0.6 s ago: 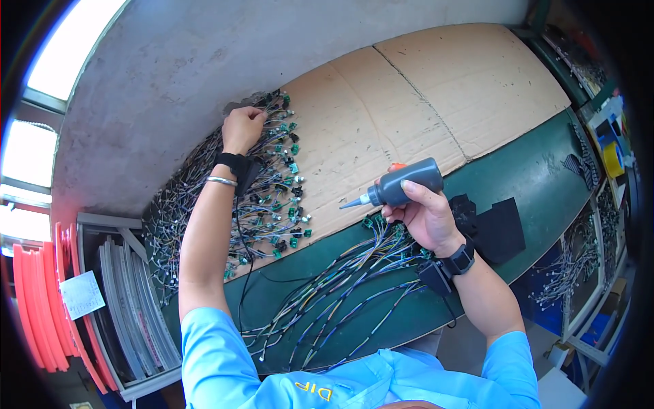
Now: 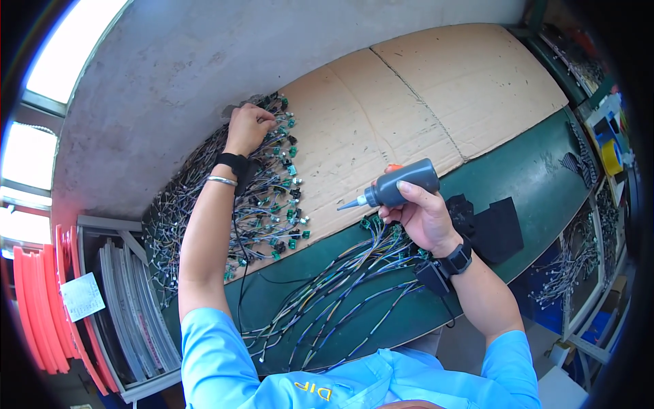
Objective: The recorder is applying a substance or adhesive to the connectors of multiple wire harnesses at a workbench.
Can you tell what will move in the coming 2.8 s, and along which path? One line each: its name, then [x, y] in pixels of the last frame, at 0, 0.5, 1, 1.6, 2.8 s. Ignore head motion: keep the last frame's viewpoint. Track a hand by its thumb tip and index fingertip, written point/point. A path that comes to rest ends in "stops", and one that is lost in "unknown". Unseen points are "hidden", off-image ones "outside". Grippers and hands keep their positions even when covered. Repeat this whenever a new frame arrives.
dark glue bottle with nozzle: [403, 184] [425, 161] [466, 152] [403, 196] [362, 229]
wire harness with green connectors: [378, 325] [378, 325] [379, 328] [334, 308] [330, 319]
left hand: [272, 123]/[271, 116] [326, 228]/[322, 215] [414, 275]/[405, 265] [327, 247]/[335, 242] [326, 261]/[336, 249]
right hand: [406, 183]/[390, 170] [435, 153]/[411, 151] [489, 148]/[461, 139] [403, 210]/[397, 172] [343, 248]/[357, 199]

